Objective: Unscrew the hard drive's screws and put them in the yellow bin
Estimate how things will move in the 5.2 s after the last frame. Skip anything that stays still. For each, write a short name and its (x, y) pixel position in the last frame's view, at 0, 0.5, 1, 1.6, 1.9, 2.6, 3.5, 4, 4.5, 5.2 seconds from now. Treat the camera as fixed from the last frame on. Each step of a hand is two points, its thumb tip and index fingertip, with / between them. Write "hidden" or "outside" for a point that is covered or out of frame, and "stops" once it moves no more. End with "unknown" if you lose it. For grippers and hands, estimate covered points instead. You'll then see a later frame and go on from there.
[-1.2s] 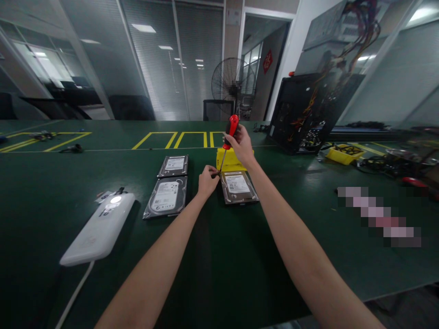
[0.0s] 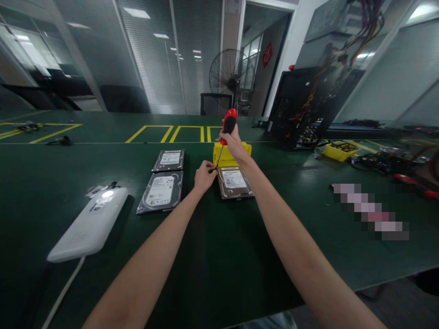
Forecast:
left hand: (214, 171)/(213, 167) (214, 171)/(213, 167) (213, 172)/(213, 167) (213, 169)/(214, 163) (214, 165)/(215, 164) (214, 166)/(215, 164) (214, 166)/(215, 165) (212, 162)/(214, 163) stops
right hand: (219, 132)/(222, 124) (215, 133)/(223, 129) (217, 136)/(219, 128) (213, 134)/(224, 128) (219, 119)/(229, 115) (221, 127)/(229, 119) (219, 129)/(226, 119) stops

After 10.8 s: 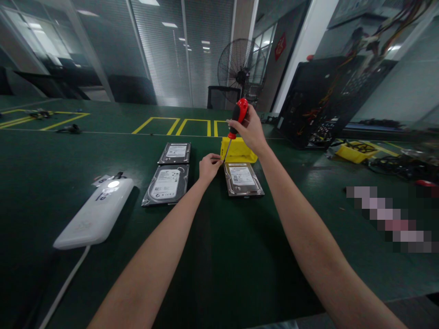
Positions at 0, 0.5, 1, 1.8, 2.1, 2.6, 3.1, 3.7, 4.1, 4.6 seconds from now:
right hand: (229, 122)/(236, 109) (229, 121)/(235, 108) (223, 120)/(231, 105) (228, 119)/(235, 104) (229, 118)/(241, 101) stops

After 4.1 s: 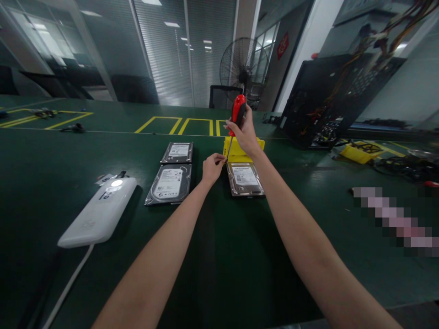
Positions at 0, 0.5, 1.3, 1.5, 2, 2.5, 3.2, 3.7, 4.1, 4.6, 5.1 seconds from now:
left hand: (224, 160)/(226, 159) (224, 161)/(226, 159) (224, 161)/(226, 159) (224, 161)/(226, 159) (224, 161)/(226, 158) (224, 161)/(226, 158) (219, 152)/(225, 158) stops
right hand: (228, 121)/(239, 101) (229, 120)/(242, 100) (227, 122)/(243, 102) (224, 123)/(239, 102) (234, 113)/(242, 110) (238, 110)/(236, 108) (251, 104)/(241, 105) (240, 105)/(235, 105) (235, 109)/(236, 101) (231, 112)/(239, 98) (235, 107)/(238, 100)

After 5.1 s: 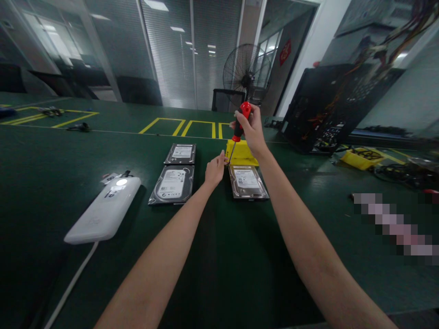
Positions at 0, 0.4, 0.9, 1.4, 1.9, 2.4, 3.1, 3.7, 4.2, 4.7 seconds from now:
right hand: (239, 112)/(242, 105) (237, 117)/(247, 102) (245, 111)/(244, 105) (240, 114)/(244, 103) (247, 110)/(247, 110) (250, 114)/(250, 100) (253, 110)/(247, 103) (251, 111)/(248, 102) (251, 112)/(248, 106) (249, 112)/(248, 107)

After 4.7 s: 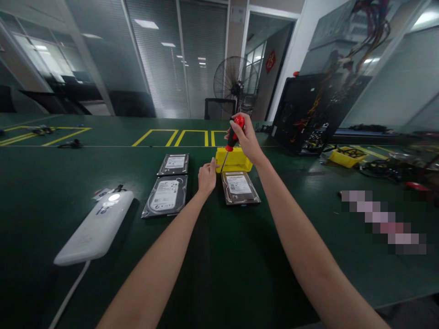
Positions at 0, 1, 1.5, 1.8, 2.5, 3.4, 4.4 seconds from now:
red and black screwdriver: (231, 142) (234, 141) (231, 142) (229, 141) (231, 140) (232, 142) (278, 169)
left hand: (214, 159)/(220, 167) (218, 176)/(219, 173) (219, 175)/(219, 171) (218, 175)/(220, 171) (216, 174)/(220, 172) (216, 175)/(220, 172) (224, 169)/(220, 174)
right hand: (233, 124)/(232, 119) (237, 123)/(237, 115) (223, 126)/(233, 119) (228, 121)/(230, 119) (229, 121)/(234, 118) (228, 124)/(234, 122) (274, 157)/(275, 151)

